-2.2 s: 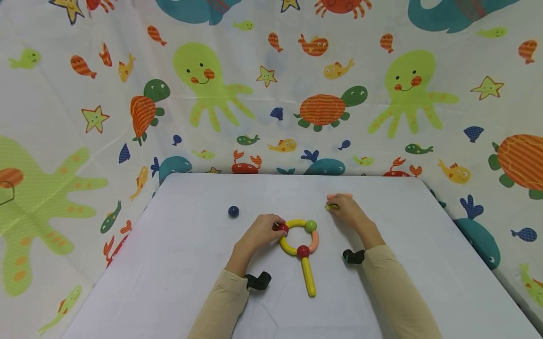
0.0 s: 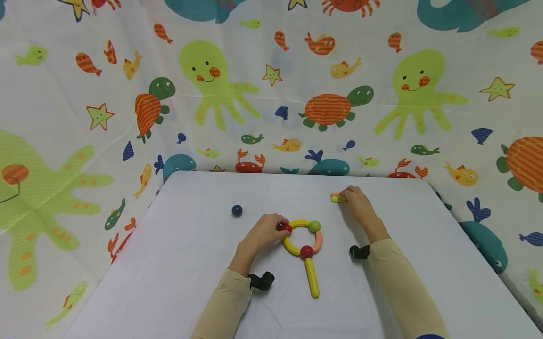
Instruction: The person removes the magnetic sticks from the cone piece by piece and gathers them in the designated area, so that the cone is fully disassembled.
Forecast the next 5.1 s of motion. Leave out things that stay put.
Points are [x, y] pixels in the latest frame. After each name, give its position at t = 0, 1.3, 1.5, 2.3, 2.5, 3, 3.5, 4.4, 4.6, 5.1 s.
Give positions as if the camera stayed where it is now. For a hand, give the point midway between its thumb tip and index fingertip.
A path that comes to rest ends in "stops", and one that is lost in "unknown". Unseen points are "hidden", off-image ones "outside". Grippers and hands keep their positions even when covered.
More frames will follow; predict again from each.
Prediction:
yellow straight stick: [312, 278] [312, 278] [311, 273] [316, 250] [317, 251] [320, 250] [317, 244] [312, 233] stops
pink curved stick: [319, 242] [319, 242] [316, 238] [302, 217] stops
red ball: [306, 251] [306, 251] [305, 248] [301, 231] stops
red ball: [286, 229] [285, 228] [283, 226] [274, 221] [274, 221] [274, 221] [272, 223] [268, 228] stops
green ball: [315, 226] [315, 226] [311, 223] [295, 208] [293, 208] [293, 208] [292, 209] [287, 210] stops
yellow curved stick: [300, 223] [300, 223] [297, 221] [283, 211] [282, 210] [282, 210] [285, 209] [274, 216] stops
yellow curved stick: [290, 247] [290, 247] [289, 244] [285, 234] [285, 234] [286, 235] [289, 237] hidden hidden hidden
left hand: [285, 230] [285, 229] [284, 228] [272, 221] [271, 221] [274, 219] [287, 220] [298, 234] stops
right hand: [339, 199] [319, 206] [314, 211] [295, 234] [295, 237] [297, 235] [298, 235] stops

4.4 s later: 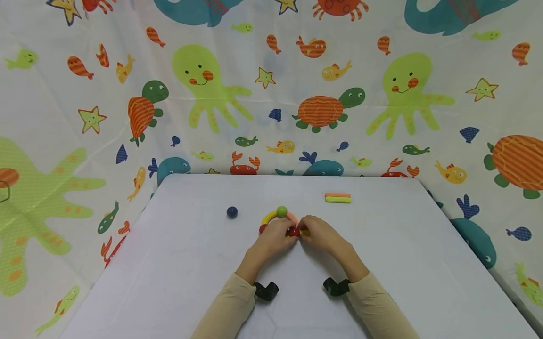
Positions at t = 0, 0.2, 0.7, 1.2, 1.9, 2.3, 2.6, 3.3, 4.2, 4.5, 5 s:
yellow straight stick: [306, 233] [306, 233] [307, 233] [308, 232] [310, 231] [313, 232] [314, 230] [318, 220] [333, 209] [333, 206] [333, 204]
right hand: [295, 235] [295, 235] [296, 236] [298, 236] [301, 234] [307, 234] [311, 233] [315, 223] [329, 210] [332, 208] [333, 205]

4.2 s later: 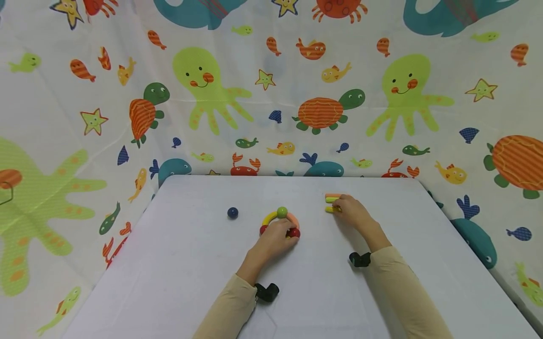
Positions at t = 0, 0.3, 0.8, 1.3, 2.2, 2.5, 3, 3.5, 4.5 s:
yellow straight stick: [333, 210] [333, 207] [333, 205] [333, 203] [331, 203] [343, 200] stops
pink curved stick: [294, 218] [293, 218] [293, 218] [293, 218] [293, 218] [293, 219] [300, 225] [301, 229] [301, 239]
red ball: [295, 233] [295, 233] [295, 232] [294, 232] [295, 232] [295, 233] [296, 238] [298, 243] [302, 254]
green ball: [283, 212] [282, 212] [282, 212] [282, 212] [282, 212] [282, 212] [290, 215] [291, 219] [288, 231]
left hand: [292, 235] [292, 235] [292, 235] [292, 235] [292, 235] [292, 235] [294, 240] [296, 247] [291, 235]
right hand: [329, 211] [332, 209] [333, 206] [332, 205] [321, 202] [318, 205] [311, 209] [306, 213] [299, 220]

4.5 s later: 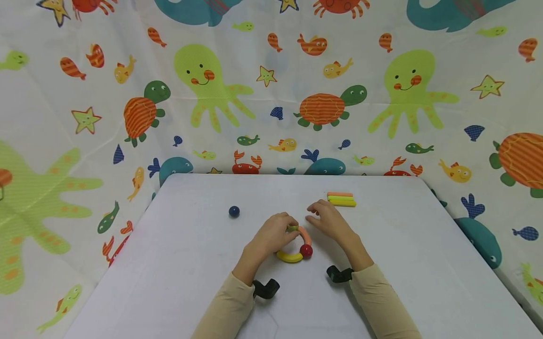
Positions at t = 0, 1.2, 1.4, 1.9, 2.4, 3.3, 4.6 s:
pink curved stick: [305, 235] [304, 225] [304, 225] [304, 225] [305, 223] [318, 224] [321, 223]
red ball: [306, 250] [312, 243] [312, 244] [312, 244] [315, 241] [313, 231] [310, 225]
red ball: hidden [282, 250] [283, 250] [284, 251] [285, 249] [284, 238] [282, 229]
green ball: [292, 228] [292, 223] [292, 224] [292, 224] [284, 220] [267, 217] hidden
yellow curved stick: hidden hidden hidden hidden [279, 243] [273, 236] [270, 232]
yellow curved stick: [289, 258] [299, 256] [300, 256] [300, 256] [303, 254] [301, 243] [296, 226]
left hand: [295, 232] [290, 224] [290, 225] [290, 226] [281, 222] [265, 218] [259, 215]
right hand: [302, 217] [292, 227] [292, 228] [292, 228] [297, 225] [311, 216] [320, 213]

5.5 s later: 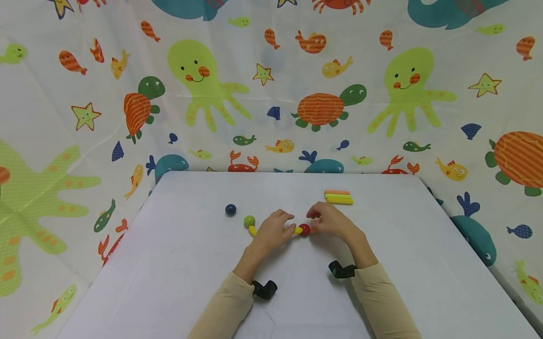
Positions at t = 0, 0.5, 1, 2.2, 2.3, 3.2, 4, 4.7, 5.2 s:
pink curved stick: [315, 229] [314, 227] [314, 230] [310, 229] [310, 229] [315, 225] [323, 216] [328, 215] [338, 212]
left hand: [290, 222] [297, 229] stops
right hand: [305, 223] [303, 231] [304, 233] [303, 232] [303, 232] [308, 228] [317, 218] [322, 218] [332, 214]

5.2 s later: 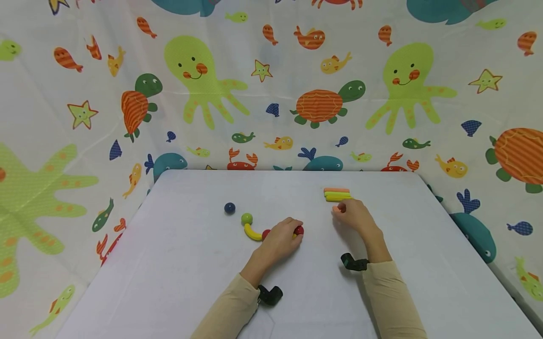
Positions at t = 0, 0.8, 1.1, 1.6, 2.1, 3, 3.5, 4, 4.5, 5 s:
pink curved stick: [338, 210] [355, 210] [355, 210] [358, 213] [361, 217] stops
left hand: [298, 231] [298, 231] [298, 231] [291, 232] [289, 241] stops
right hand: [332, 212] [353, 211] [353, 212] [344, 200] [316, 211] [297, 234] stops

